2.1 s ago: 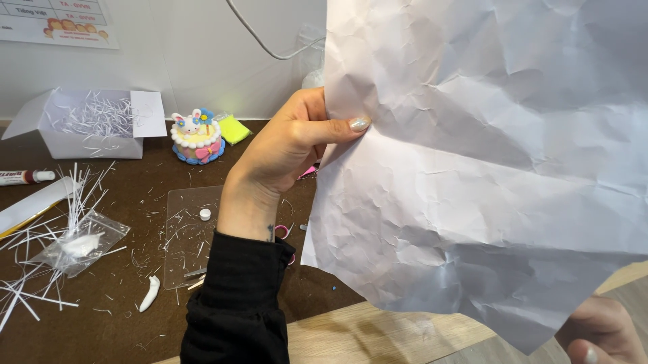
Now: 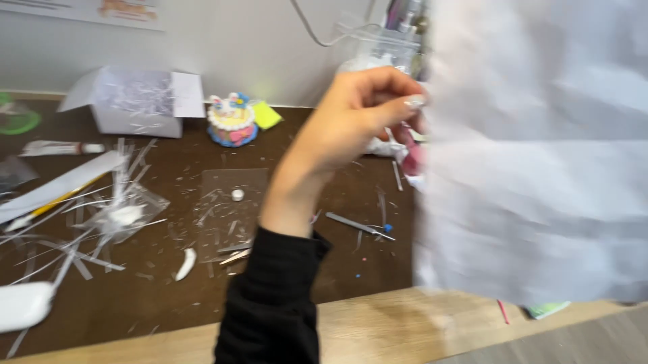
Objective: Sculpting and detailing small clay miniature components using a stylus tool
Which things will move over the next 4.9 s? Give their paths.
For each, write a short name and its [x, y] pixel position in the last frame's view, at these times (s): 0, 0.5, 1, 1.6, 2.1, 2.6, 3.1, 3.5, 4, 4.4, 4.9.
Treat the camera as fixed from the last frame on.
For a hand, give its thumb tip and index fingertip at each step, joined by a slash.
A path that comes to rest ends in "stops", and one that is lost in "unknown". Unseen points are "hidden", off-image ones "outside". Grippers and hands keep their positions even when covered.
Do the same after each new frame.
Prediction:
crumpled white paper sheet: hidden hidden [543, 241] [502, 243] stops
white clay lump: [187, 264] [187, 264] [200, 256] [205, 230] [192, 220] [201, 225] [171, 225] hidden hidden hidden [204, 233]
pink-handled scissors: [302, 227] [302, 227] [302, 227] [302, 227] [302, 227] [302, 227] [302, 227] [287, 238] [314, 225] [338, 214] [338, 214]
clear purple set square: hidden [286, 239] [286, 239] [286, 239] [286, 239] [286, 239] [286, 239] [295, 255] [317, 247] stops
left hand: [421, 105]/[421, 105] [198, 172]/[207, 176] [205, 244]/[201, 223] [212, 229]/[215, 217] [213, 223]/[212, 205] [214, 227]/[223, 209] [204, 217]/[211, 217] [203, 200]/[196, 221] [219, 214]/[218, 219] [219, 200]/[223, 225] [219, 198]/[227, 227]

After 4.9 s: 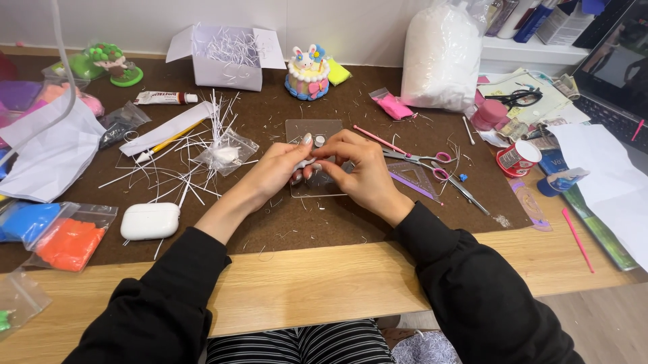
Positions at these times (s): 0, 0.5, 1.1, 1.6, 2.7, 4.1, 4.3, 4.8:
white clay lump: [306, 163] [277, 153] [287, 158] [288, 159] [287, 159] hidden hidden hidden
pink-handled scissors: [418, 160] [418, 160] [418, 160] [418, 160] [418, 160] [410, 158] [404, 158] [392, 166]
left hand: [309, 138]/[315, 167] [294, 150]/[295, 156] [299, 157]/[296, 168] [300, 157]/[296, 167] [302, 160]/[296, 167] [251, 130]/[264, 117] [262, 147]/[275, 123] [274, 123]/[272, 151]
right hand: [316, 162]/[313, 155] [331, 165]/[329, 163] [333, 186]/[324, 170] [328, 191]/[325, 163] [334, 185]/[324, 164] [411, 177]/[422, 152] [412, 181]/[416, 156] [406, 179]/[402, 156]

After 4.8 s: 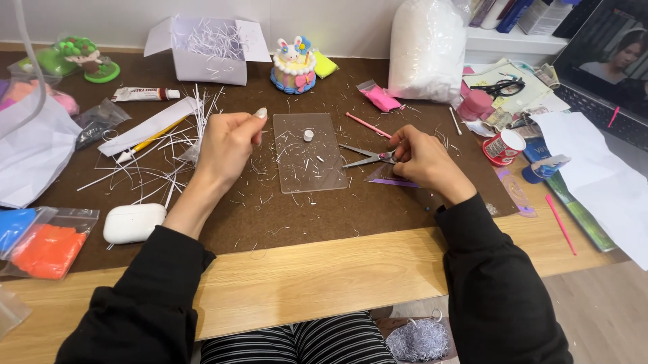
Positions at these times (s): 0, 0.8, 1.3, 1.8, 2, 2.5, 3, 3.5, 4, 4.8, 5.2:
white clay lump: hidden [265, 148] [271, 138] [281, 149] [282, 152] [281, 152] [277, 148] [279, 148] [280, 146] [281, 148] [288, 156]
pink-handled scissors: [384, 157] [403, 144] stops
clear purple set square: [389, 176] [397, 171] [391, 173] [337, 166] [336, 170] [336, 170] [336, 167] [331, 171] [335, 174] [339, 171] [370, 176]
left hand: [262, 116]/[261, 146] [262, 152]/[280, 137] [283, 139]/[287, 144] [294, 149]/[295, 157] [293, 154]/[293, 162] [293, 155]/[293, 163] [291, 149]/[289, 149] [293, 149]/[285, 152] [290, 148]/[291, 151] [290, 151]/[289, 153] [297, 160]/[294, 156]
right hand: [396, 170]/[392, 148] [408, 172]/[412, 156] [400, 177]/[402, 151] [344, 157]/[347, 144] [344, 161]/[346, 151] [345, 160]/[346, 150] [346, 156]/[350, 146] [344, 163]/[346, 155] [345, 160]/[344, 152] [349, 158]/[348, 154] [375, 158]/[371, 154]

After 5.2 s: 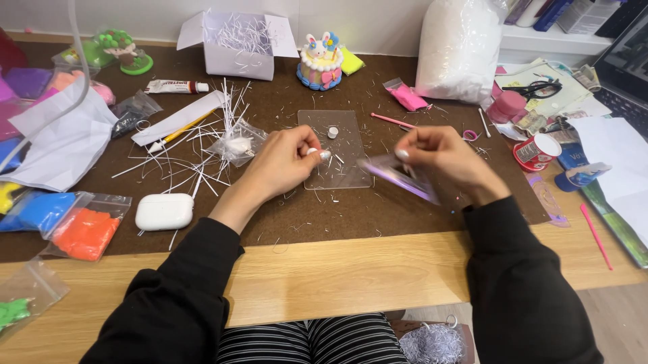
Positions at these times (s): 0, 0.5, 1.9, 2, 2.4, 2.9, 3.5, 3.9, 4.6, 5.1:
white clay lump: [312, 152] [315, 152] hidden hidden [311, 168] stops
tiny white clay strip: [339, 160] [339, 160] hidden hidden hidden hidden [344, 126] [343, 124] [342, 124] [338, 122]
clear purple set square: [403, 175] [426, 184] stops
pink ball-tip stylus: [395, 121] [392, 118] [402, 117] [401, 119] [399, 113] [376, 123] [365, 120] [363, 120] [361, 121] [363, 116]
left hand: [321, 156]/[319, 152] [319, 159]/[317, 154] [339, 159]/[337, 158] [339, 159]/[336, 157] [349, 133]/[350, 129] [341, 118]/[346, 114] [343, 117]/[347, 113] [343, 116]/[348, 113] [341, 117]/[346, 113] [338, 117]/[343, 117]
right hand: [399, 157]/[395, 153] [401, 123]/[409, 112] [395, 119]/[394, 119] [395, 119]/[394, 119] [396, 108]/[392, 114] [381, 117]/[372, 117] [378, 119]/[366, 112] [378, 118]/[369, 113] [373, 121]/[367, 116] [377, 116]/[372, 112]

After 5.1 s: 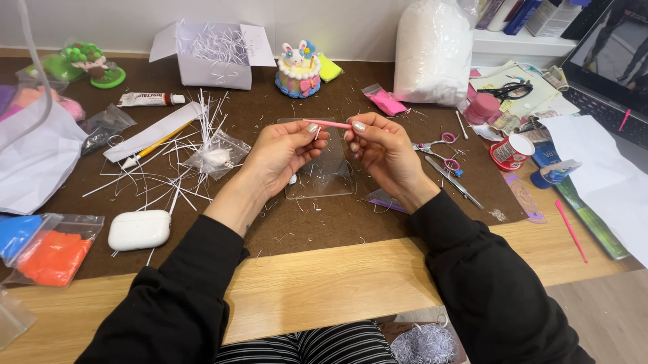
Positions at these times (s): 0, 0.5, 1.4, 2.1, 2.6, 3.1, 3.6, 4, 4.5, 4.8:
pink ball-tip stylus: [342, 125] [338, 130] [332, 136] [336, 136] [338, 133] [342, 130] [343, 129] [339, 132] stops
left hand: [317, 127]/[323, 127] [312, 130]/[319, 121] [316, 146]/[326, 124] [321, 127]/[324, 120] [318, 131]/[321, 118] [320, 127]/[324, 122] stops
right hand: [356, 125]/[351, 121] [349, 130]/[345, 126] [338, 136]/[338, 131] [337, 136]/[339, 129] [337, 135]/[340, 127] [343, 131]/[345, 124] stops

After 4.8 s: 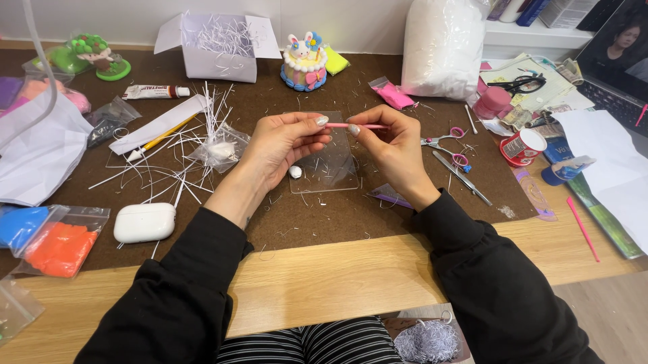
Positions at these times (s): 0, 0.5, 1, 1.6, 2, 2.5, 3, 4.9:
pink ball-tip stylus: [345, 125] [346, 125] [347, 123] [354, 121] [364, 118] [387, 181] stops
right hand: [350, 126]/[351, 118] [350, 127]/[351, 119] [352, 126]/[353, 118] [363, 124]/[365, 116] [375, 119]/[377, 111] [419, 132]/[412, 128] [480, 174]/[478, 173] [608, 331]/[589, 353]

